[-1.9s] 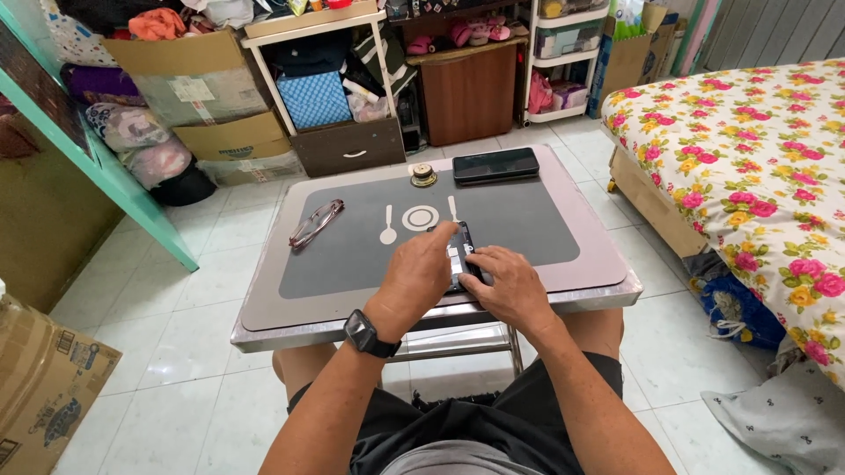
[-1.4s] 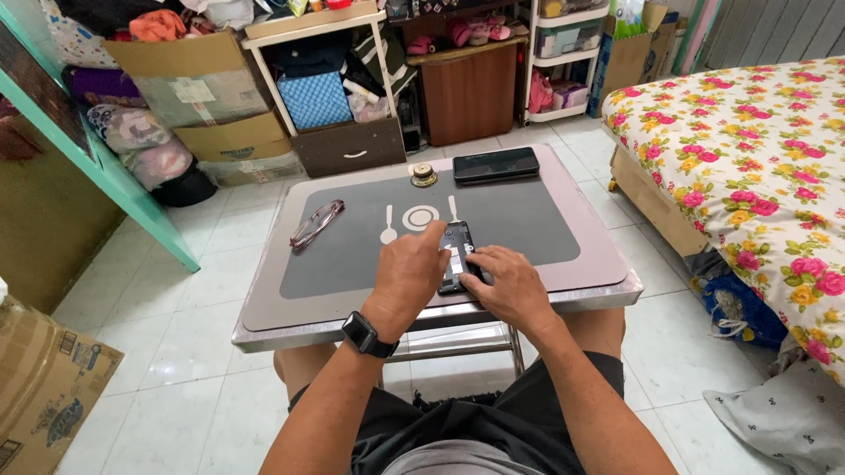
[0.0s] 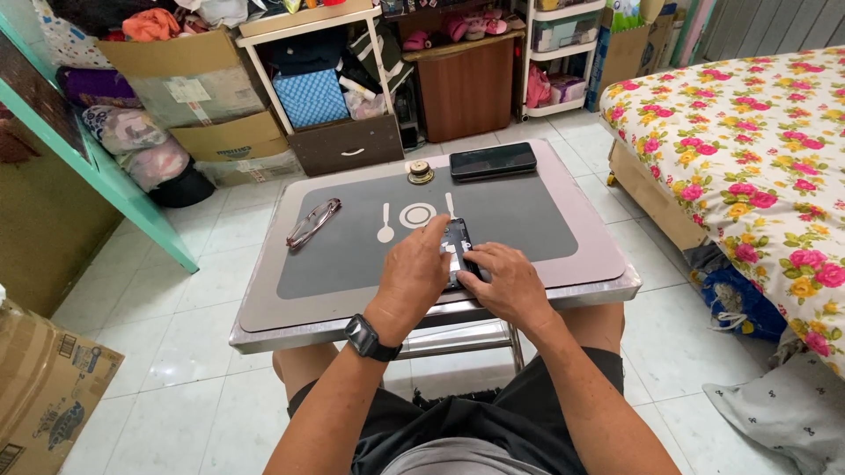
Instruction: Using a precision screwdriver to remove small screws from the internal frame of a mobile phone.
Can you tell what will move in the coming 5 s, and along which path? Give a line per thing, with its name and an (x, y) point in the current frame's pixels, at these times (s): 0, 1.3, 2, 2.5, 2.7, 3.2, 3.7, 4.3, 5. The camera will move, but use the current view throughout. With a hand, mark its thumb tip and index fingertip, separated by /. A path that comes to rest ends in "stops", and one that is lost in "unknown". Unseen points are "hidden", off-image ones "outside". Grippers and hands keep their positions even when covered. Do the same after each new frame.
left hand: (443, 258)/(447, 220) (443, 262)/(446, 223) (441, 254)/(439, 238) (443, 258)/(450, 218) (439, 260)/(451, 223) (439, 265)/(458, 231) (443, 265)/(447, 224) (439, 262)/(428, 220) (438, 254)/(434, 231)

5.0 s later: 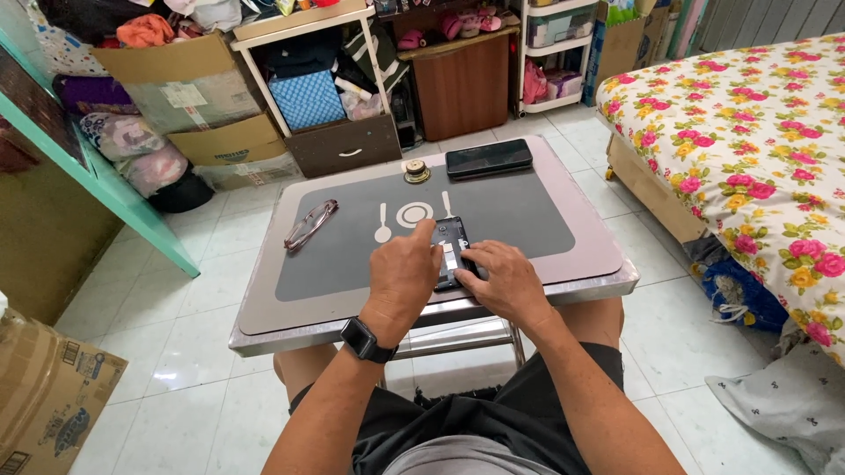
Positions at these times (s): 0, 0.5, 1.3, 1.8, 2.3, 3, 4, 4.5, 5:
left hand: (434, 253)/(429, 230) (437, 264)/(446, 228) (439, 263)/(452, 225) (435, 264)/(442, 228) (436, 262)/(439, 234) (438, 265)/(457, 230) (436, 260)/(442, 232) (435, 261)/(442, 226) (439, 265)/(449, 226)

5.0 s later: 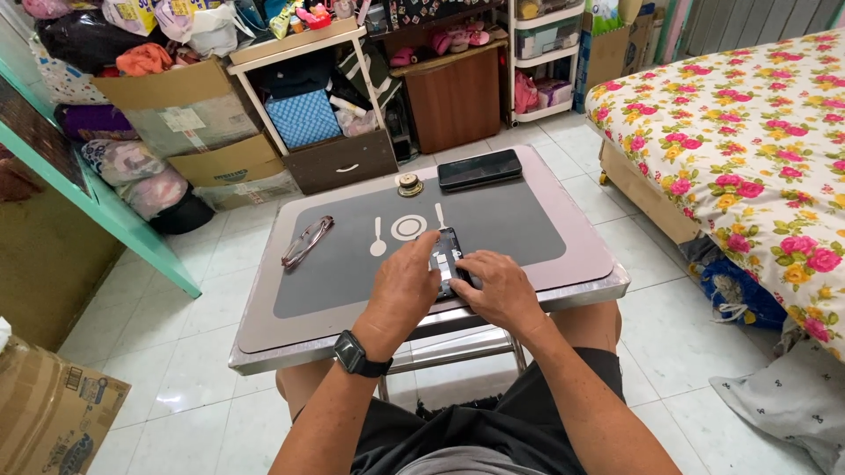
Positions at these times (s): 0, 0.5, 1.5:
left hand: (432, 274)/(440, 236) (422, 279)/(429, 252) (430, 268)/(430, 239)

